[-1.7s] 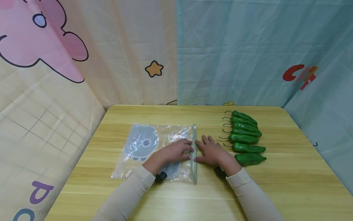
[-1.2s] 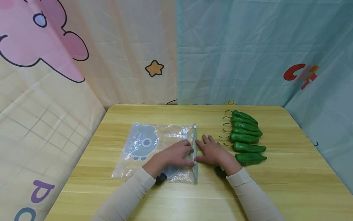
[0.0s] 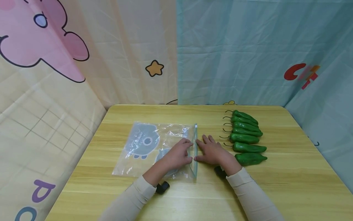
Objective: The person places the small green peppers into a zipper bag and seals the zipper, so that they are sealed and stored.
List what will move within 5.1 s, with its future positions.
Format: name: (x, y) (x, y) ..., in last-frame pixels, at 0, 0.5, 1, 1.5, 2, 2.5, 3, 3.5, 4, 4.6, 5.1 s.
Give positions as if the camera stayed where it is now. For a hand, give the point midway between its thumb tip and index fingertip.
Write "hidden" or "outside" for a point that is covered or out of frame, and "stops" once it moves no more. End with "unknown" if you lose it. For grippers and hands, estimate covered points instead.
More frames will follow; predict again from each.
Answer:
left hand: (192, 152) (187, 148) (183, 146) (184, 154) (182, 151) (184, 155) (170, 143) (165, 141) (177, 145) stops

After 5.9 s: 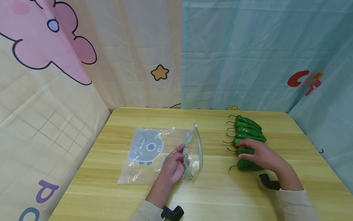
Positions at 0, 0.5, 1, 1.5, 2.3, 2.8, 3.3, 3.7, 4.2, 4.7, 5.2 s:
small green pepper: (251, 165) (251, 165) (252, 165) (253, 166) (250, 168) (244, 164) (237, 161) (230, 158) (219, 157) (209, 158) (201, 164)
right hand: (237, 151) (248, 159) (251, 165) (251, 167) (248, 168) (242, 165) (234, 161) (228, 159) (216, 159) (206, 160) (198, 166)

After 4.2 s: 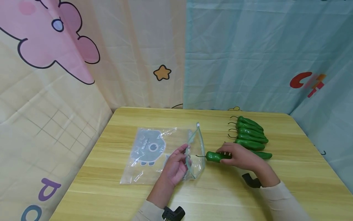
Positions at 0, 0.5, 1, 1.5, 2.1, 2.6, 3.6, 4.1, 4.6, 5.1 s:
small green pepper: (221, 158) (211, 158) (203, 164) (201, 165) (198, 166) (195, 167) (189, 170) stops
right hand: (217, 159) (208, 160) (200, 166) (202, 164) (200, 168) (202, 166) (197, 169) (196, 169) (215, 158) (244, 151)

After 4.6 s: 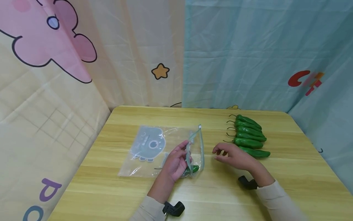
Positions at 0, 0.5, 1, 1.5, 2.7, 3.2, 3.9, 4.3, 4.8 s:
small green pepper: (255, 153) (255, 153) (255, 153) (252, 153) (252, 154) (249, 154) (241, 156) (236, 157) (228, 158)
right hand: (214, 157) (242, 150) (254, 151) (254, 154) (253, 155) (250, 155) (242, 155) (237, 156) (230, 157)

